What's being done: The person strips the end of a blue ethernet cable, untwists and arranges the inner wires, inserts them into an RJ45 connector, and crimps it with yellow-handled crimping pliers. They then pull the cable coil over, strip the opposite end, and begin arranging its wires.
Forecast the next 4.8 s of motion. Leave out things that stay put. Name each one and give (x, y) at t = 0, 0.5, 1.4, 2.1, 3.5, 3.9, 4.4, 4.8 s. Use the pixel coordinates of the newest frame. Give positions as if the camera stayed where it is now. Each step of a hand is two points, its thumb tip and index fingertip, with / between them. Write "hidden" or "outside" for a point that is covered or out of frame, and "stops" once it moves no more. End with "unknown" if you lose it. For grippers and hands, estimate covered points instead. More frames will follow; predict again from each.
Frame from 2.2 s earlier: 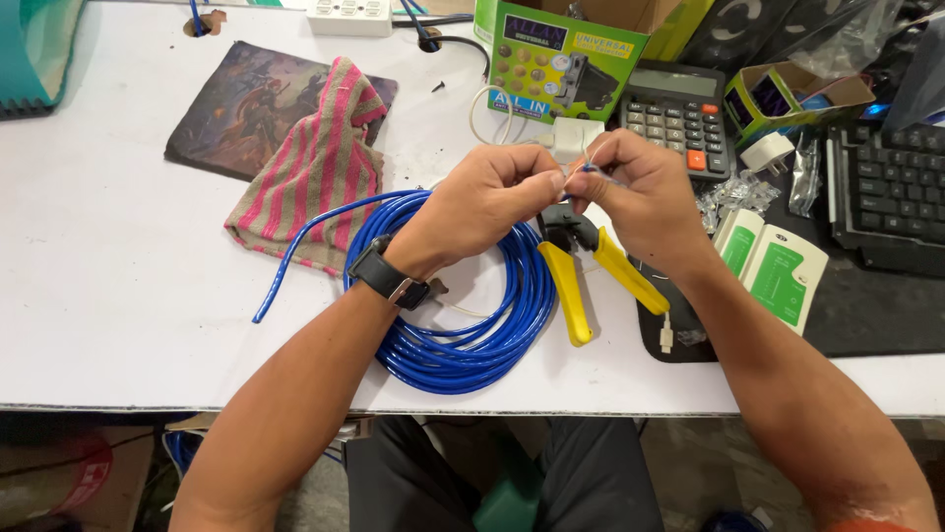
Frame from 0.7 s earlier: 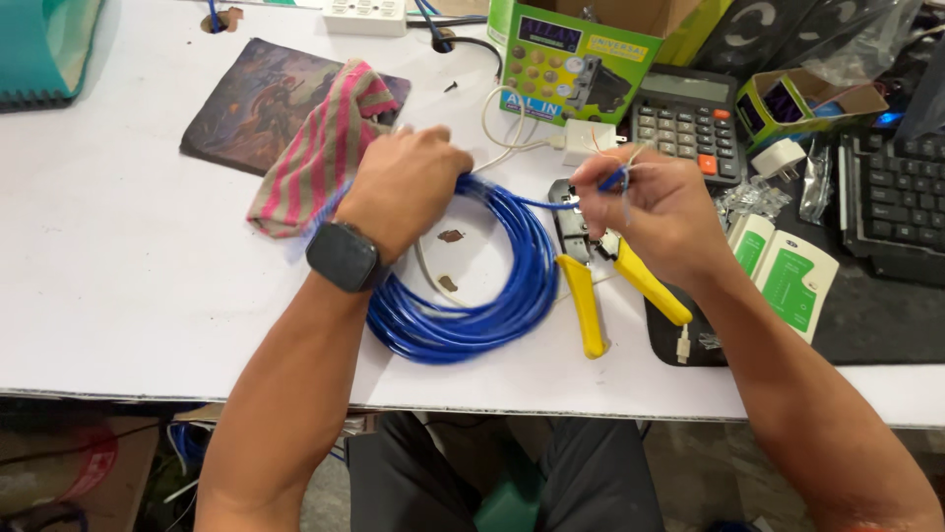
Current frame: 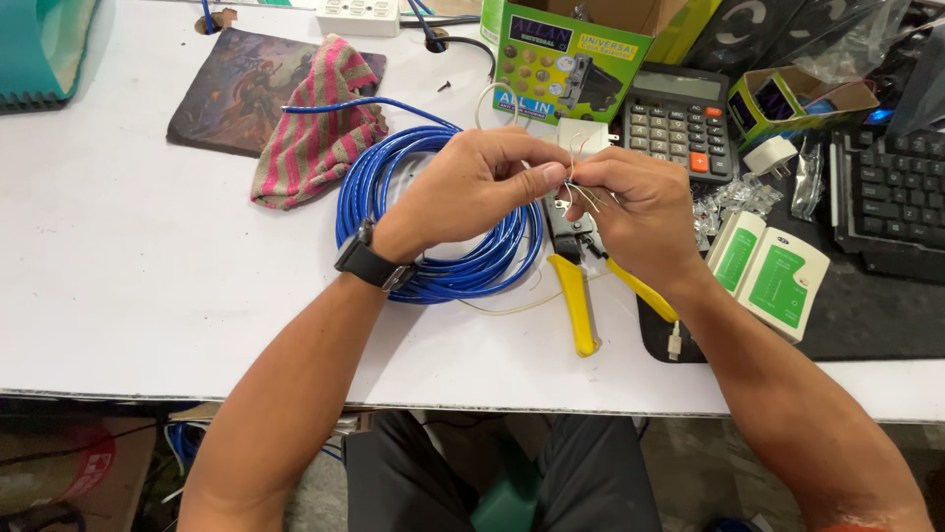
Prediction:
left hand: (557, 173)/(573, 165) (556, 206)/(565, 188) (575, 192)/(573, 185) (572, 196)/(565, 192) (581, 212)/(570, 209) (570, 186)/(567, 190) (569, 194)/(565, 195) (574, 201)/(565, 199)
right hand: (570, 184)/(562, 181) (573, 196)/(567, 190) (587, 195)/(568, 169) (597, 165)/(592, 175) (583, 171)/(579, 181) (615, 140)/(596, 156) (586, 180)/(584, 182) (589, 175)/(587, 178)

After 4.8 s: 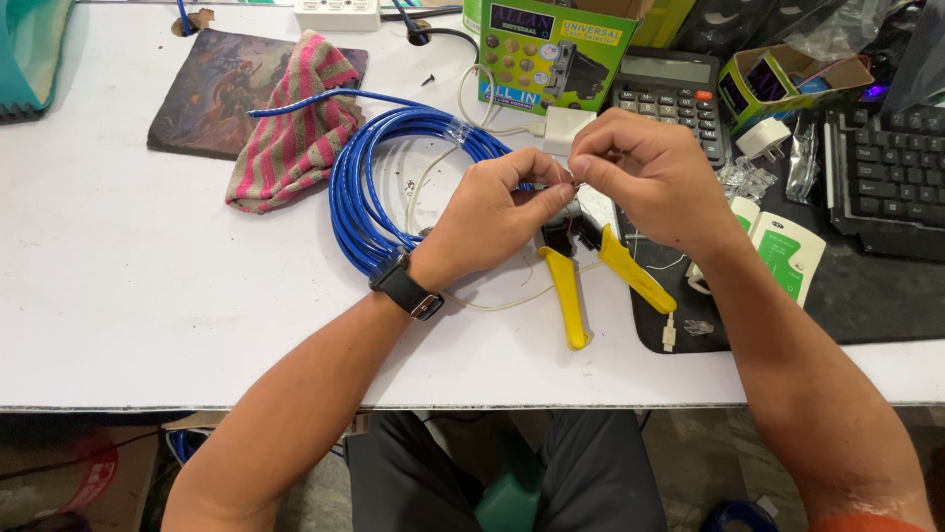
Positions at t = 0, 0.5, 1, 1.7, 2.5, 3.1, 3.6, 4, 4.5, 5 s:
left hand: (566, 192)/(557, 190) (559, 167)/(565, 176) (559, 160)/(566, 168) (565, 173)/(564, 178) (549, 146)/(556, 157) (556, 159)/(563, 169) (563, 188)/(563, 199) (558, 166)/(559, 181) (553, 166)/(555, 183) (557, 184)/(555, 203)
right hand: (580, 165)/(578, 168) (611, 130)/(593, 164) (592, 162)/(597, 155) (584, 150)/(593, 142) (538, 246)/(536, 213) (579, 149)/(591, 145) (575, 185)/(580, 184) (584, 171)/(581, 179) (581, 196)/(577, 202) (587, 192)/(607, 184)

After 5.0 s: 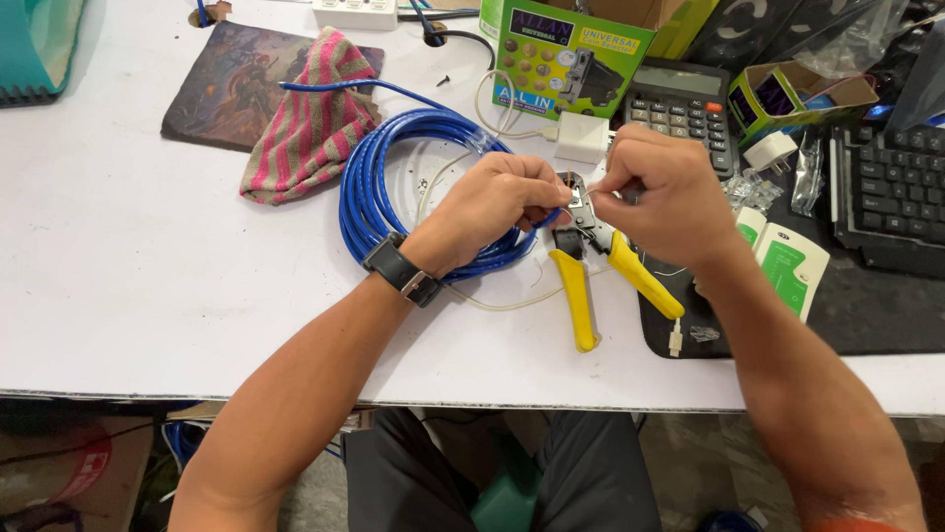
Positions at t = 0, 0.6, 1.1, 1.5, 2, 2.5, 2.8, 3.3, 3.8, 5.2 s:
left hand: (567, 189)/(564, 208) (561, 156)/(564, 176) (556, 149)/(560, 166) (580, 194)/(580, 200) (575, 183)/(566, 188) (561, 157)/(570, 164) (577, 174)/(581, 183) (585, 196)/(586, 193) (574, 182)/(576, 179) (567, 167)/(574, 168)
right hand: (595, 198)/(615, 190) (610, 171)/(597, 167) (604, 163)/(585, 162) (608, 180)/(596, 191) (591, 201)/(591, 193) (596, 185)/(598, 183) (602, 160)/(609, 160) (609, 161)/(611, 161) (604, 180)/(603, 177) (598, 177)/(594, 177)

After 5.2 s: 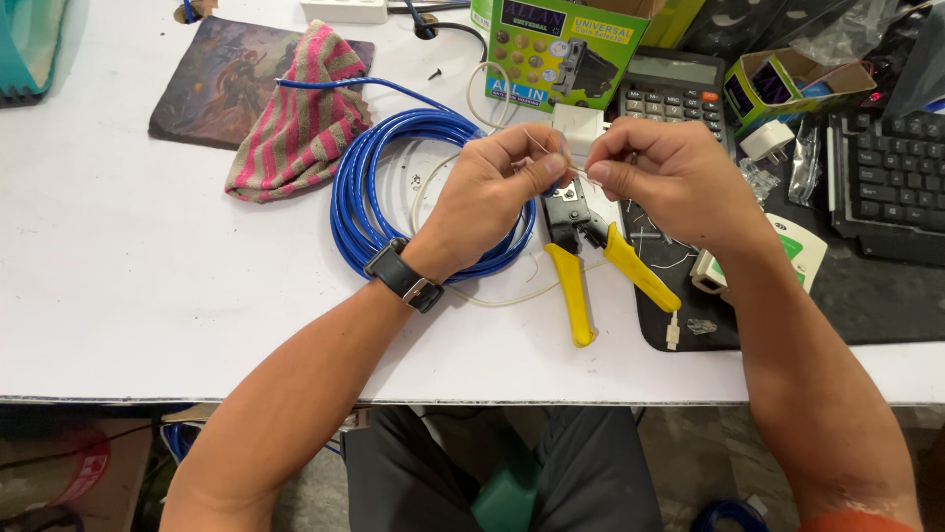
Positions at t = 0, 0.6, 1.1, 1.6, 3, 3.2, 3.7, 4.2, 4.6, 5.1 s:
left hand: (563, 160)/(569, 160) (578, 178)/(577, 170) (558, 145)/(564, 148) (556, 150)/(565, 152) (565, 165)/(564, 165) (547, 149)/(551, 151) (573, 168)/(555, 173) (576, 174)/(559, 175) (583, 185)/(564, 185) (583, 193)/(566, 188)
right hand: (593, 169)/(590, 169) (606, 148)/(594, 154) (600, 159)/(602, 156) (579, 168)/(585, 156) (597, 153)/(581, 165) (595, 150)/(576, 139) (574, 164)/(576, 164) (595, 138)/(586, 147) (581, 171)/(588, 163) (568, 189)/(575, 174)

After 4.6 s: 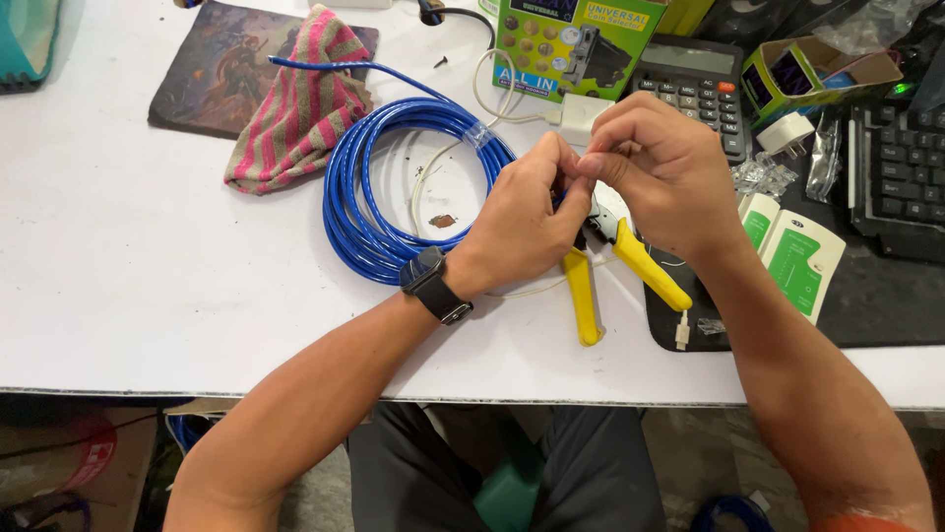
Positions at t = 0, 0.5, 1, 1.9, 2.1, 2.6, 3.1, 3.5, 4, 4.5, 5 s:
left hand: (592, 179)/(572, 178) (592, 187)/(574, 182) (577, 171)/(568, 172) (580, 171)/(566, 178) (577, 164)/(568, 170) (575, 165)/(562, 177) (587, 180)/(582, 180) (583, 173)/(580, 170) (580, 172)/(579, 171) (581, 171)/(577, 170) (583, 181)/(580, 178)
right hand: (590, 164)/(597, 156) (576, 183)/(583, 167) (617, 128)/(582, 127) (592, 128)/(582, 163) (622, 109)/(594, 141) (579, 144)/(590, 157) (609, 139)/(601, 161) (631, 156)/(604, 154) (623, 180)/(609, 155) (625, 183)/(605, 151) (621, 187)/(598, 163)

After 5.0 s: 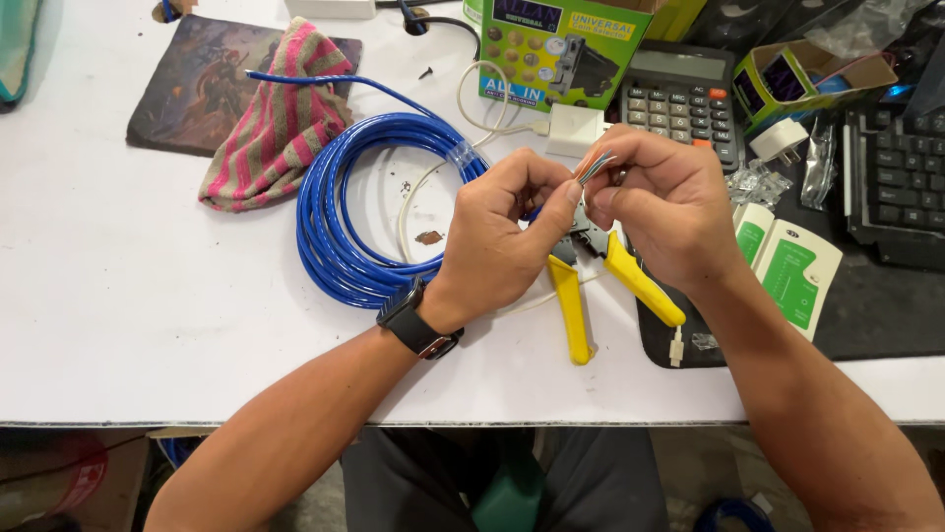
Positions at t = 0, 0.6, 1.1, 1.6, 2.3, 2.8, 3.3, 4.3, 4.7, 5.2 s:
yellow-handled crimping pliers: (588, 263) (588, 263) (588, 263) (577, 253) (619, 131) (608, 154) (591, 150) (580, 138) stops
left hand: (574, 193)/(570, 190) (572, 193)/(573, 188) (569, 169)/(567, 162) (559, 156)/(559, 152) (577, 184)/(571, 192) (577, 194)/(573, 190) (570, 191)/(566, 190) (540, 159)/(562, 191) (563, 188)/(563, 190) (554, 173)/(562, 191)
right hand: (612, 197)/(588, 174) (615, 192)/(590, 171) (606, 169)/(593, 153) (550, 321)/(621, 226) (663, 154)/(623, 132) (609, 219)/(585, 152) (592, 223)/(580, 191) (568, 205)/(567, 169) (570, 208)/(570, 169) (556, 203)/(559, 163)

